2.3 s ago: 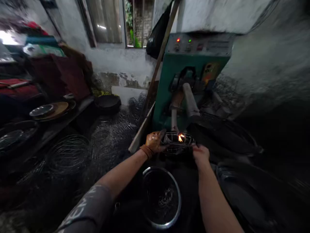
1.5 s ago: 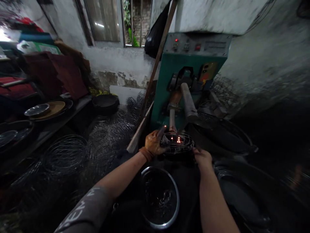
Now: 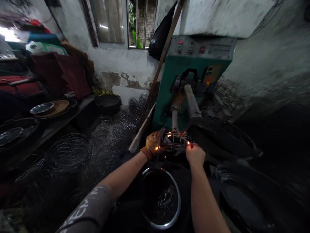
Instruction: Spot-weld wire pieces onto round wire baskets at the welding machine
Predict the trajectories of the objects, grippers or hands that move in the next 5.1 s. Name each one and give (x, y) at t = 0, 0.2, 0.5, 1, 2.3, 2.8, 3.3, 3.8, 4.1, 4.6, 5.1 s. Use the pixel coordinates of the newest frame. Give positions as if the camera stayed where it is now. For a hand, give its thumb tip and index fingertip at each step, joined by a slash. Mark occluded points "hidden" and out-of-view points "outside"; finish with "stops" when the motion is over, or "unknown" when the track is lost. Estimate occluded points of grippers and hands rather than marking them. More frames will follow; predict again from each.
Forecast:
left hand: (167, 146)/(164, 130) (161, 148)/(156, 134) (162, 146)/(159, 135) (165, 145)/(164, 132) (171, 146)/(169, 131) (175, 146)/(172, 133) (177, 145)/(174, 132) (162, 147)/(158, 134) (164, 146)/(161, 133) (168, 146)/(164, 133) (173, 147)/(168, 135)
right hand: (189, 144)/(190, 148) (188, 144)/(190, 146) (176, 142)/(176, 143) (184, 142)/(184, 144) (194, 145)/(193, 150) (194, 147)/(193, 150) (193, 150)/(193, 154) (172, 142)/(173, 142) (181, 142)/(182, 144) (185, 143)/(186, 145) (190, 144)/(191, 147)

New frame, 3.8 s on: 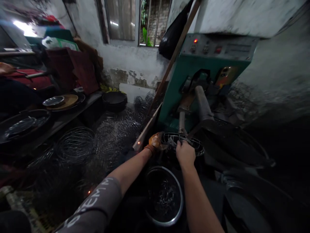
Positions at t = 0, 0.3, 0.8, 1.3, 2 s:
left hand: (167, 147)/(164, 134) (170, 146)/(167, 133) (174, 147)/(171, 133) (180, 148)/(175, 136) (161, 150)/(153, 136)
right hand: (179, 143)/(180, 144) (189, 144)/(189, 146) (193, 145)/(193, 148) (198, 147)/(198, 150) (197, 147)/(199, 150)

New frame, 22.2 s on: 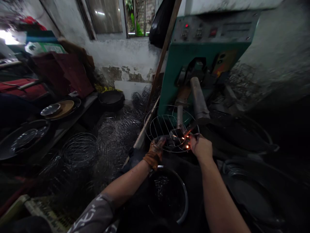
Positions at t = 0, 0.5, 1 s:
round wire basket: (172, 129) (172, 128) (173, 140)
right hand: (191, 136)/(191, 137) (182, 152)/(180, 153) (194, 156)/(194, 159)

